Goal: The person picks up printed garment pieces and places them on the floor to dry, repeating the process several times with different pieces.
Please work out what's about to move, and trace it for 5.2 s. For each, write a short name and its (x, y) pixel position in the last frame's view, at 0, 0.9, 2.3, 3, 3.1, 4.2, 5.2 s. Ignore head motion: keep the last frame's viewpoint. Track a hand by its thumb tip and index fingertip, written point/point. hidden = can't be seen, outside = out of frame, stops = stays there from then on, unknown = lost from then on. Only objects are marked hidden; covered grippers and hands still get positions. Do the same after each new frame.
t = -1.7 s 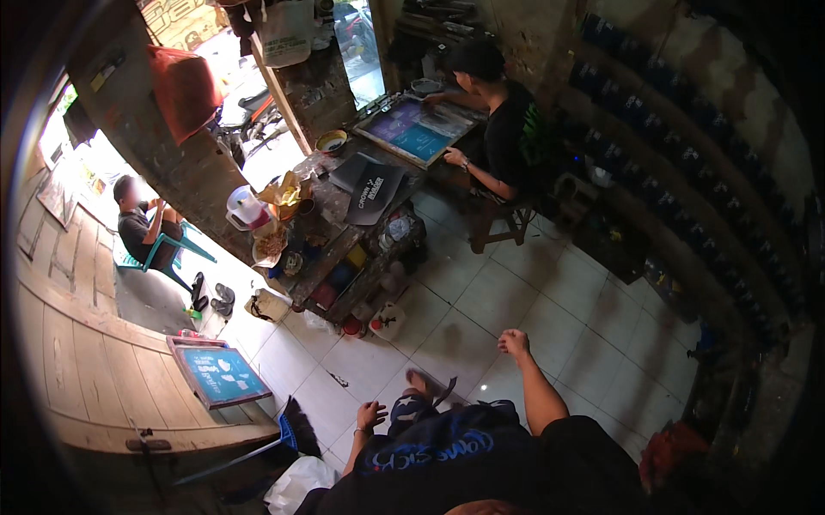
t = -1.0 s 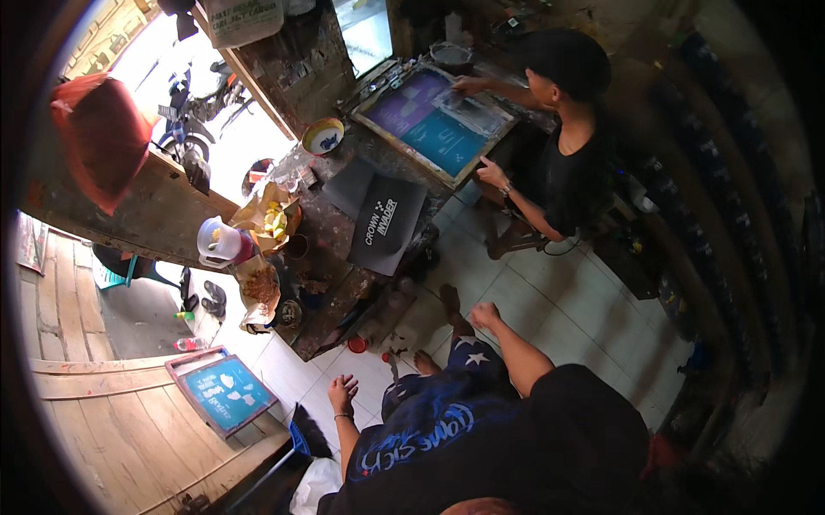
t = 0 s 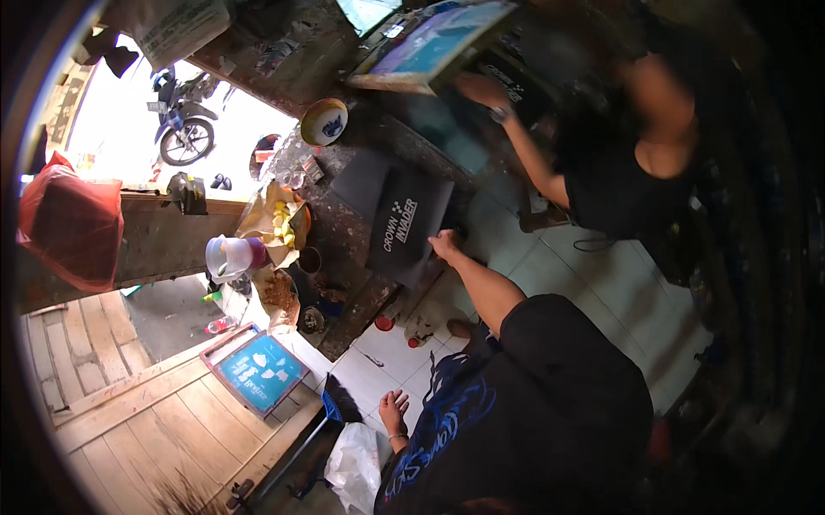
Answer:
black fabric piece with white Crown Invader print: (407, 227) (362, 354) (382, 393) (407, 468) (413, 476) outside outside
black fabric piece with white Crown Invader print: (505, 85) (505, 85) (409, 252) (433, 372) (430, 375) outside outside
left hand: (390, 396)/(394, 394) (306, 373)/(316, 359) (350, 420)/(351, 415) (402, 490)/(390, 489) (408, 495)/(396, 496) outside outside
right hand: (424, 241)/(432, 243) (389, 334)/(393, 333) (364, 239)/(364, 241) (407, 362)/(397, 352) (406, 368)/(397, 357) outside outside

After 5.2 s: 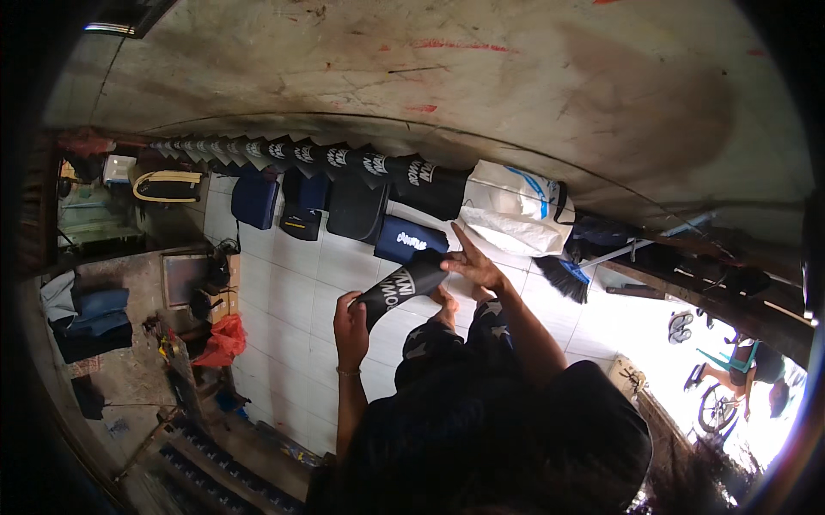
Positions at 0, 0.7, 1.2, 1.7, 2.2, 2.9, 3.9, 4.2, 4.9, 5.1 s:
black fabric piece with white Crown Invader print: (400, 286) (480, 194) (483, 193) (476, 196) (476, 196) (476, 196) (476, 196) (476, 196) hidden hidden
left hand: (359, 307)/(358, 296) (385, 311)/(386, 310) (395, 385)/(392, 380) (369, 305)/(371, 307) (436, 303)/(435, 301) (477, 457)/(476, 451) (521, 473)/(518, 469) (496, 484)/(494, 479) (510, 489)/(510, 484) (527, 504)/(527, 500)
right hand: (448, 263)/(456, 227) (515, 219)/(514, 207) (506, 210)/(515, 186) (550, 322)/(565, 319) (414, 436)/(412, 434) (413, 503)/(414, 501) (481, 509)/(480, 507) (494, 502)/(496, 498) outside outside

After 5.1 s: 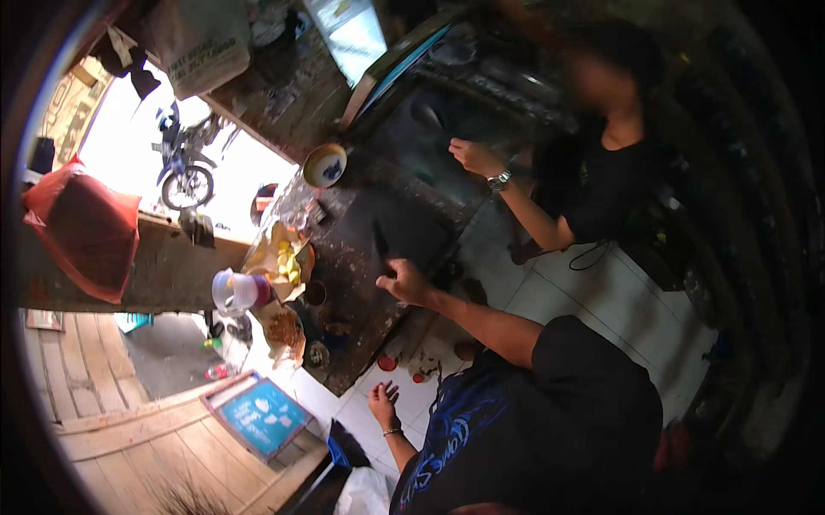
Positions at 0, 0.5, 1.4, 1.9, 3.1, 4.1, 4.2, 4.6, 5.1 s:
black fabric piece with white Crown Invader print: (384, 251) (372, 346) (397, 340) (390, 298) (409, 289) (393, 383) (391, 381) (381, 384) (376, 392)
left hand: (380, 386)/(382, 383) (340, 367)/(334, 349) (344, 357)/(351, 353) (350, 321)/(350, 319) (365, 316)/(360, 311) (355, 402)/(351, 396) (355, 402)/(350, 396) (347, 405)/(344, 399) (345, 413)/(341, 408)
right hand: (380, 280)/(385, 275) (391, 351)/(387, 346) (404, 300)/(399, 306) (406, 261)/(406, 253) (430, 263)/(425, 263) (457, 321)/(454, 311) (476, 317)/(476, 309) (533, 331)/(536, 333) (524, 322)/(524, 324)

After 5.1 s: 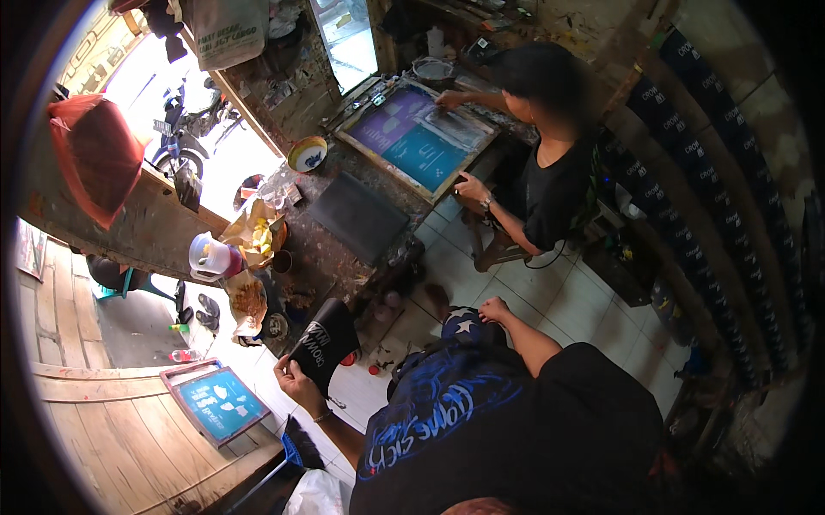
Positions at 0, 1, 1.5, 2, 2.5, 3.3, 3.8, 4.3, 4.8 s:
black fabric piece with white Crown Invader print: (324, 344) (323, 346) (324, 356) (308, 352) (310, 359) (323, 401) (348, 484) outside outside
black fabric piece with white Crown Invader print: hidden hidden hidden (437, 162) (359, 221) (363, 225) (247, 352) outside outside
left hand: (291, 362)/(288, 356) (291, 363)/(289, 358) (294, 374)/(290, 370) (278, 371)/(276, 369) (277, 381)/(274, 378) (311, 433)/(308, 433) (360, 504)/(358, 505) outside outside
right hand: (479, 310)/(479, 312) (479, 310)/(480, 312) (445, 286)/(446, 288) (392, 231)/(393, 230) (349, 248)/(356, 240) (359, 229)/(358, 228) (249, 354)/(243, 345) (266, 513)/(262, 509) outside

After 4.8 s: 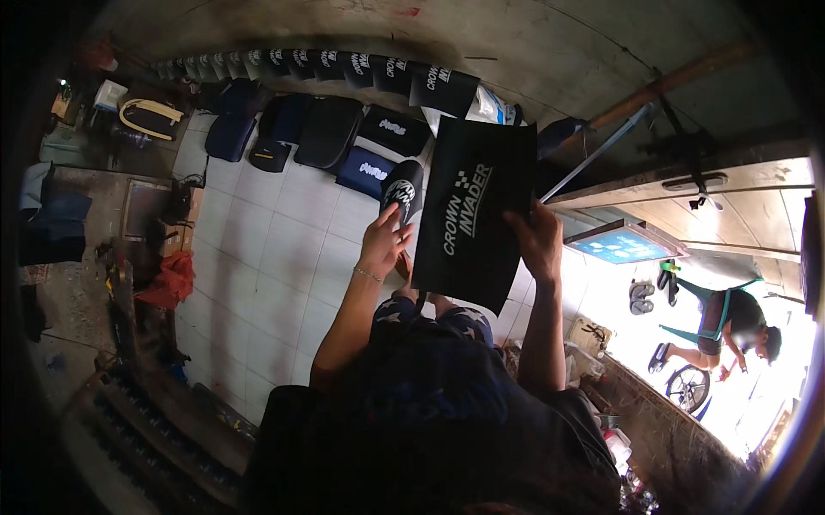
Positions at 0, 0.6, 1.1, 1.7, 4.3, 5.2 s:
black fabric piece with white Crown Invader print: (401, 193) (375, 153) (335, 183) (346, 197) (520, 107) hidden
black fabric piece with white Crown Invader print: (473, 210) (410, 181) (476, 110) (483, 95) (464, 89) hidden
left hand: (395, 214)/(397, 207) (370, 160)/(357, 149) (328, 184)/(319, 179) (333, 205)/(324, 198) (377, 212)/(378, 208) (450, 396)/(449, 390)
right hand: (509, 215)/(512, 207) (454, 195)/(464, 171) (512, 122)/(510, 115) (507, 111)/(512, 96) (387, 376)/(387, 374) (367, 455)/(367, 453)

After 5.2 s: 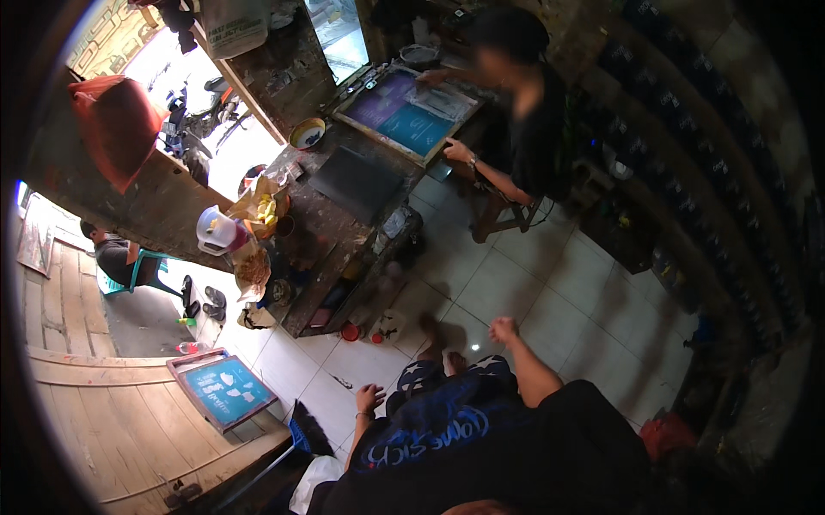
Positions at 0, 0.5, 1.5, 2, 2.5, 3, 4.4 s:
black fabric piece with white Crown Invader print: hidden hidden hidden hidden hidden (436, 102) (372, 195)
left hand: (377, 385)/(379, 384) (365, 318)/(368, 318) (359, 312)/(364, 312) (369, 330)/(367, 333) (368, 320)/(373, 322) (371, 333)/(374, 335) (341, 298)/(345, 299)
right hand: (495, 324)/(493, 326) (499, 272)/(497, 273) (474, 267)/(473, 269) (483, 276)/(483, 278) (478, 267)/(478, 270) (474, 268)/(474, 271) (374, 170)/(373, 172)

